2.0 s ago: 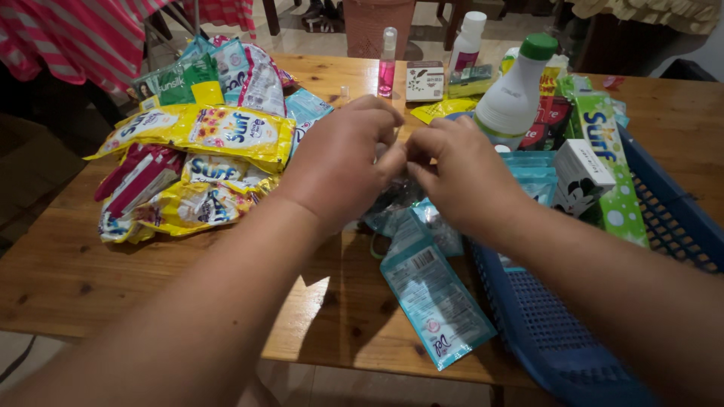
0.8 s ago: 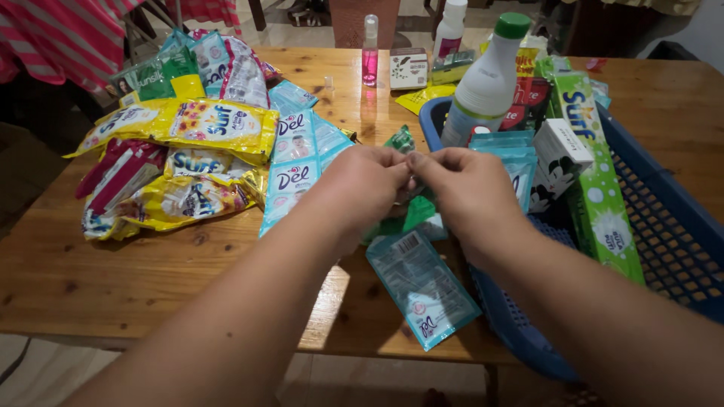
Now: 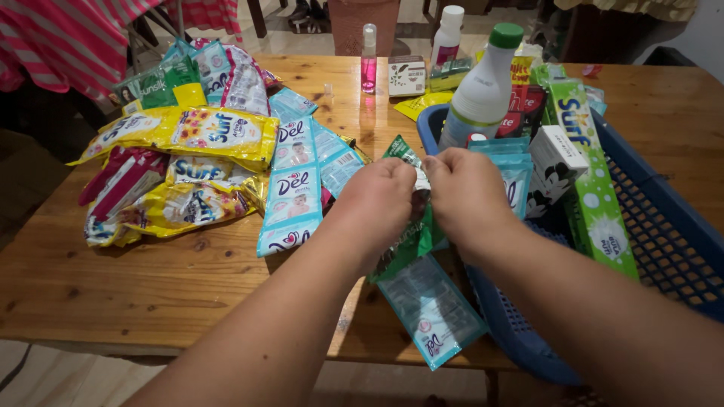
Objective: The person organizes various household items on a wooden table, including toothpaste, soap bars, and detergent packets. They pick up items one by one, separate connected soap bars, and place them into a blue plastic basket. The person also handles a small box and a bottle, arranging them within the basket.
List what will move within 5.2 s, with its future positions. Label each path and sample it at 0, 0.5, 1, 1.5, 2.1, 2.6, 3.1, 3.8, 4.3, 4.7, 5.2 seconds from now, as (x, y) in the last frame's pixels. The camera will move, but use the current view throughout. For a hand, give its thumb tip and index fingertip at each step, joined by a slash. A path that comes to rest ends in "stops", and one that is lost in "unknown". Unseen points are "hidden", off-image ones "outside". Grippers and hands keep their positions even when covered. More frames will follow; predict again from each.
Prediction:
green Sunsilk sachet strip: (413, 220) (417, 218) (438, 190) (436, 186) (431, 188) (436, 181) (440, 171) (430, 142) (424, 153) (439, 110) (436, 118)
pink and white sachet: hidden hidden (410, 203) (406, 202) (422, 167) (406, 171) (398, 163) (403, 170) hidden hidden hidden
left hand: (408, 169)/(416, 193) (410, 133)/(433, 165) (422, 117)/(436, 138) (410, 112)/(422, 137) (418, 140)/(399, 172) (398, 142)/(403, 148) (379, 128)/(398, 138) (394, 141)/(392, 140) (419, 172)/(403, 192) (439, 109)/(430, 144) (433, 122)/(431, 152)
right hand: (425, 162)/(427, 179) (413, 145)/(403, 167) (447, 116)/(421, 128) (464, 90)/(424, 139) (431, 133)/(435, 156) (455, 143)/(444, 148) (468, 128)/(448, 139) (433, 142)/(425, 145) (425, 160)/(421, 166) (457, 97)/(449, 103) (453, 99)/(447, 102)

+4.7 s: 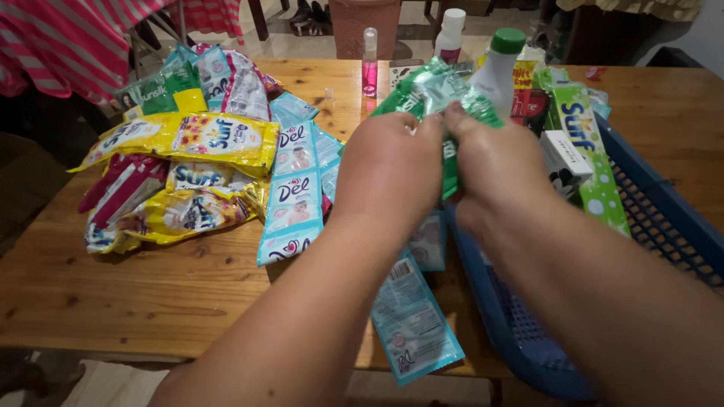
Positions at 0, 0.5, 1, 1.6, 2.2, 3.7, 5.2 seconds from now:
green Sunsilk sachet strip: (439, 113) (436, 120) (456, 139) (448, 142) (435, 125) (450, 147) (441, 130)
pink and white sachet: hidden hidden (446, 160) (396, 160) (399, 181) (421, 179) hidden
left hand: (438, 112)/(430, 147) (433, 126)/(431, 155) (433, 160)/(435, 183) (403, 168)/(393, 186) (401, 156)/(397, 185) (423, 149)/(428, 174) (414, 155)/(407, 187)
right hand: (458, 99)/(450, 105) (453, 101)/(447, 104) (482, 116)/(479, 123) (468, 105)/(453, 118) (409, 155)/(405, 146) (445, 132)/(432, 142) (408, 142)/(408, 154)

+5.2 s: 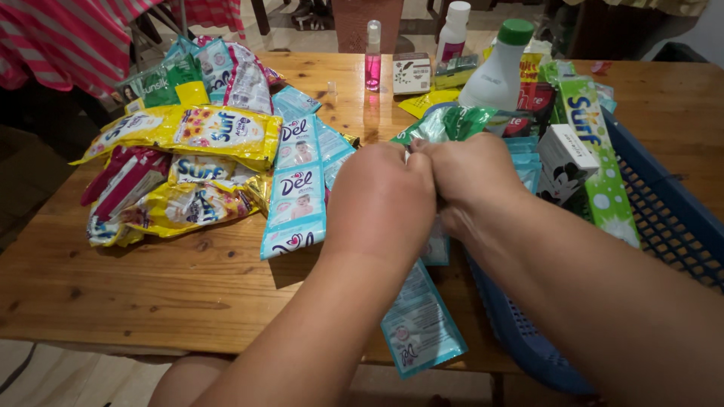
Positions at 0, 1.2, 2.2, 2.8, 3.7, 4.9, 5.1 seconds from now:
green Sunsilk sachet strip: (447, 127) (406, 125) (406, 146) (396, 164) (393, 132) (385, 171) (386, 167)
pink and white sachet: hidden (364, 163) (367, 192) (381, 188) (304, 238) (282, 213) (292, 201)
left hand: (420, 151)/(412, 183) (353, 146)/(363, 141) (373, 168)/(363, 173) (381, 181)/(387, 172) (267, 161)/(295, 174) (254, 136)/(259, 134) (265, 160)/(255, 144)
right hand: (413, 138)/(413, 150) (423, 88)/(400, 102) (385, 186)/(373, 172) (400, 166)/(395, 175) (452, 63)/(437, 66) (398, 85)/(391, 91) (399, 81)/(391, 89)

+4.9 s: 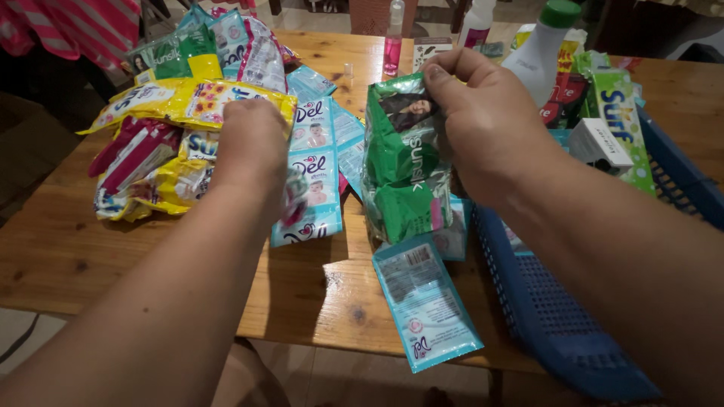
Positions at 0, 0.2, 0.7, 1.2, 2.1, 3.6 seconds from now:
green Sunsilk sachet strip: (407, 158) (409, 154) (401, 158) (387, 150) (376, 178) (324, 124)
pink and white sachet: (294, 198) (305, 185) hidden hidden hidden hidden
light blue Del sachet strip: (423, 287) (423, 287) (423, 287) (423, 287) (423, 287) (306, 251)
left hand: (269, 115)/(274, 113) (279, 141)/(268, 124) (376, 118)/(370, 98) (389, 88)/(370, 87) (383, 105)/(361, 109) (270, 16)/(256, 39)
right hand: (429, 65)/(421, 71) (431, 61)/(422, 69) (419, 63)/(407, 69) (477, 202)/(482, 150) (500, 178)/(487, 124) (367, 187)/(353, 193)

